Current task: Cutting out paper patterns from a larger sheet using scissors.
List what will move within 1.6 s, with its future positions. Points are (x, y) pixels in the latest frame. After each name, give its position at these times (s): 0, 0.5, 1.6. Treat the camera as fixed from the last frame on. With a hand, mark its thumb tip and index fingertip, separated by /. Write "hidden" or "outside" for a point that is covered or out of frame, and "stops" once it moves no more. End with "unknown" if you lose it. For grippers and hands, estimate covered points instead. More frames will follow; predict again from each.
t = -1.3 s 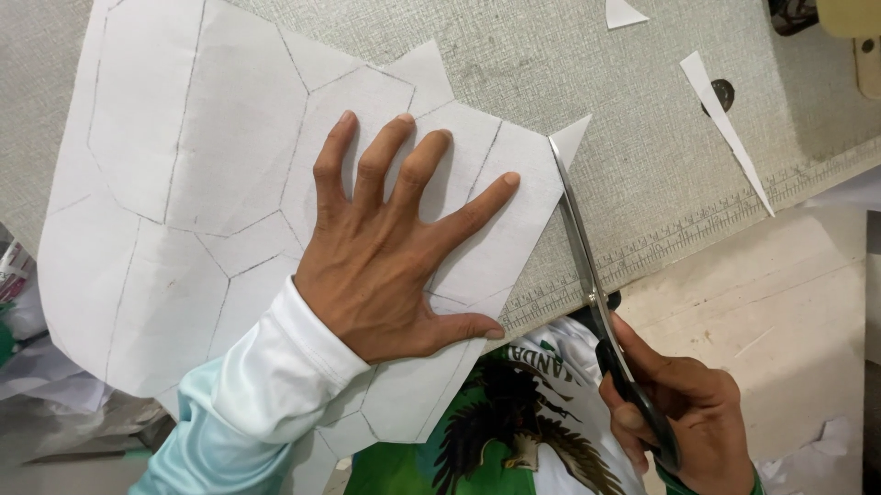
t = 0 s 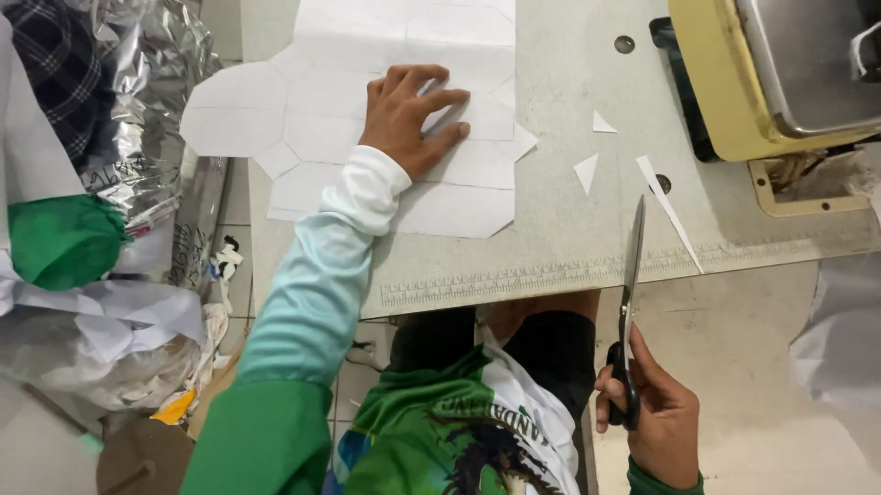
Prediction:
black-handled scissors: (626, 319) (627, 314) (582, 327)
left hand: (466, 126)/(464, 99) (466, 135)/(463, 106) (472, 196)/(490, 118)
right hand: (605, 385)/(632, 324) (598, 375)/(633, 317) (574, 396)/(596, 334)

